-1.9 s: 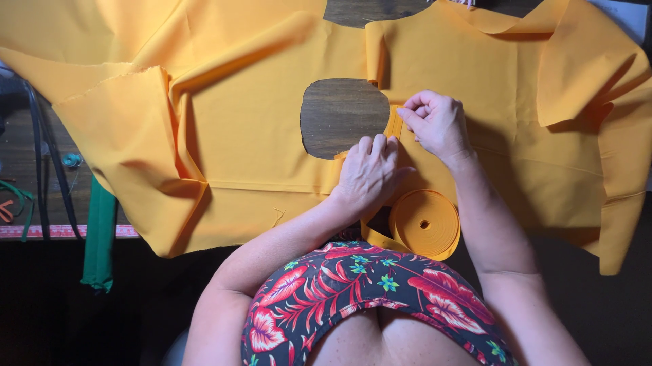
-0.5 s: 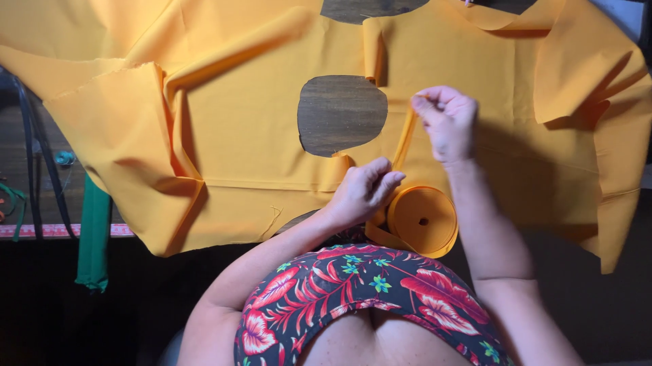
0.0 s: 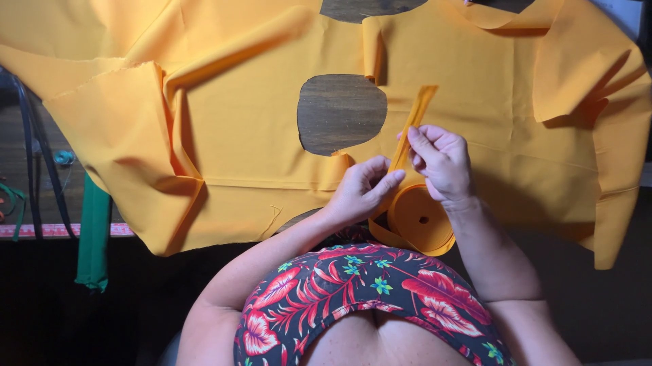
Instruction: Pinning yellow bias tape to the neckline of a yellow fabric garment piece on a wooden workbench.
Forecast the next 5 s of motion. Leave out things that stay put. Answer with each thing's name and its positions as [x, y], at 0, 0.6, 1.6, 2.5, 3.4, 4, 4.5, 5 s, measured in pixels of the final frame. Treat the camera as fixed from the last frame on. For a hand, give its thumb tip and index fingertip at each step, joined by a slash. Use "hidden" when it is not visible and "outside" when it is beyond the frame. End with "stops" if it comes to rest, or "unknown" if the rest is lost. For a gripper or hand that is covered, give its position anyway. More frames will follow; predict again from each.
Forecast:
left hand: [399, 174]/[396, 184] [407, 197]/[395, 206] [406, 201]/[401, 221] [390, 224]/[372, 238] [377, 175]/[386, 158] [380, 156]/[377, 150] [376, 146]/[381, 128] [375, 144]/[376, 123]
right hand: [411, 126]/[406, 144] [409, 124]/[401, 137] [416, 136]/[409, 152] [408, 133]/[411, 133] [402, 120]/[414, 109] [398, 114]/[397, 109] [396, 117]/[393, 107] [394, 121]/[391, 111]

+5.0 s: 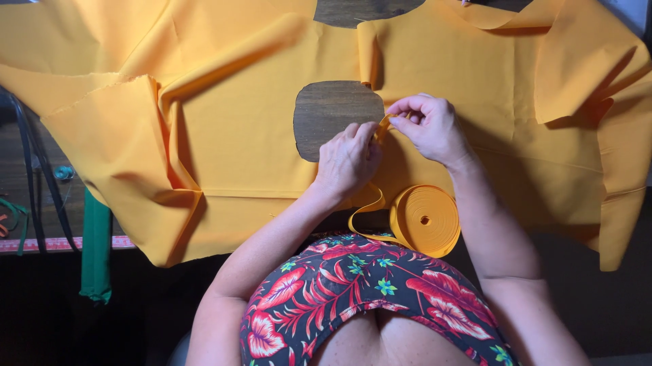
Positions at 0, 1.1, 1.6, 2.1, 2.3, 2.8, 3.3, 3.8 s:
left hand: [375, 148]/[376, 126] [401, 140]/[407, 140] [398, 135]/[406, 143] [404, 145]/[408, 147] [398, 149]/[399, 147] [385, 150]/[380, 135] [381, 150]/[372, 147] [378, 138]/[375, 120]
right hand: [393, 123]/[390, 113] [410, 138]/[409, 129] [408, 147]/[402, 139] [408, 152]/[410, 139] [408, 146]/[407, 139] [399, 120]/[397, 115] stops

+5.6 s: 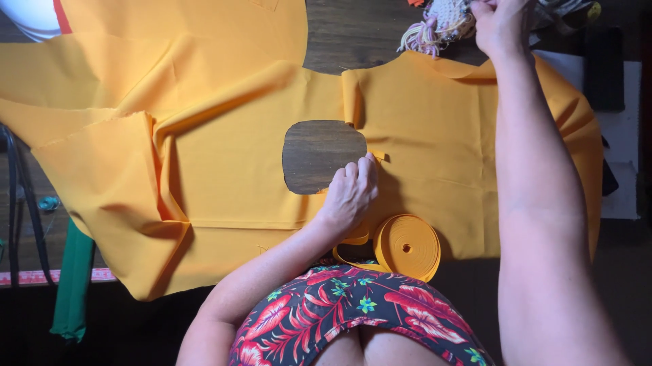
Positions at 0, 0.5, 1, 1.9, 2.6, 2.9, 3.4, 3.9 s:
left hand: [362, 175]/[370, 151] [358, 182]/[371, 153] [362, 180]/[372, 154] [364, 178]/[372, 155] [372, 158]/[366, 152] [368, 156]/[365, 154] [371, 152]/[374, 141] [377, 157]/[373, 145]

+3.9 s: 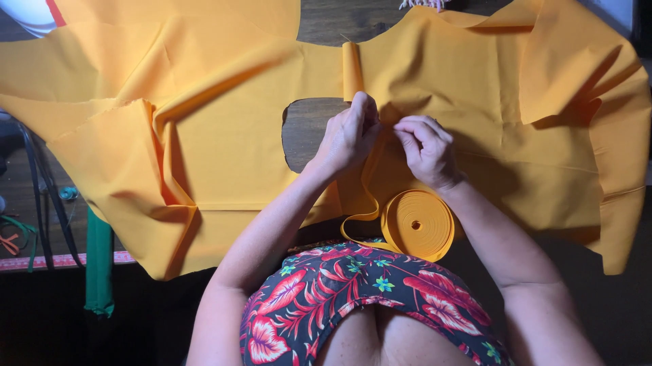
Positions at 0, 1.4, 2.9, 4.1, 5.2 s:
roll of yellow bias tape: [416, 225] [414, 226] [406, 226] [395, 223] [395, 223]
yellow fabric garment piece: [263, 144] [262, 146] [261, 144] [239, 149] [238, 162]
small sewing pin: [392, 127] [385, 123] [375, 123] stops
left hand: [378, 129]/[372, 116] [373, 137]/[375, 108] [358, 214]/[348, 204] [294, 198]/[264, 159] [325, 220]/[298, 178]
right hand: [401, 126]/[397, 129] [388, 116]/[389, 122] [377, 147]/[365, 145] [382, 156]/[363, 146] [385, 154]/[367, 142]

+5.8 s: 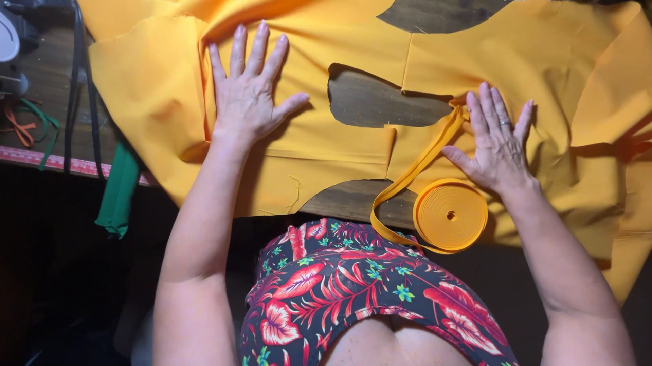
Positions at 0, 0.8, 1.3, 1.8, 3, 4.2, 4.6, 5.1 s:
yellow fabric garment piece: [309, 94] [299, 95] [295, 97] [302, 95] [302, 95] [314, 94] stops
left hand: [309, 96]/[286, 37] [294, 100]/[271, 39] [293, 110]/[263, 38] [375, 160]/[368, 129] [393, 164]/[408, 122] [372, 164]/[357, 152] [360, 155]/[361, 156] [364, 155]/[363, 152]
right hand: [446, 149]/[471, 92] [482, 112]/[512, 63] [483, 117]/[512, 67] [453, 109]/[463, 92] [479, 203]/[490, 173] [417, 228]/[470, 190] [418, 196]/[447, 163] [380, 155]/[376, 140]

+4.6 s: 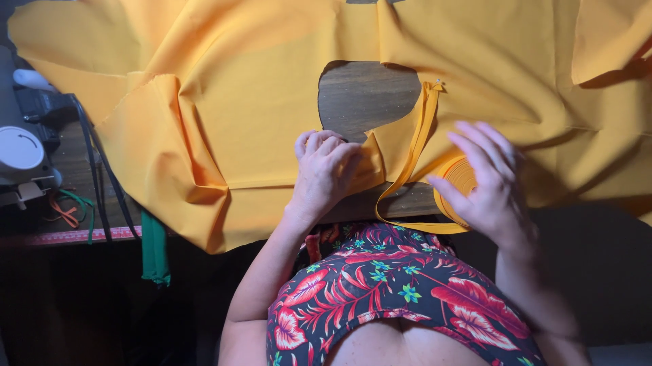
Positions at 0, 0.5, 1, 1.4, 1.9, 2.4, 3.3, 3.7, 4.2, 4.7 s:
roll of yellow bias tape: [461, 189] [461, 189] [461, 189] [461, 189] [458, 188] [505, 193] [475, 130] [476, 121] [468, 116] outside
left hand: [359, 153]/[359, 153] [363, 152]/[360, 149] [359, 159]/[337, 106] [354, 167]/[326, 103] [386, 156]/[372, 133] [378, 156]/[365, 146] [410, 108]/[406, 102] [421, 113]/[418, 110] [459, 123]/[451, 119] outside
right hand: [427, 179]/[448, 137] [378, 148]/[369, 134] [390, 147]/[377, 130] [386, 156]/[378, 139] [419, 211]/[456, 146] [481, 221]/[512, 144] [427, 98]/[425, 92] [491, 108]/[496, 106] [508, 116]/[509, 120] outside

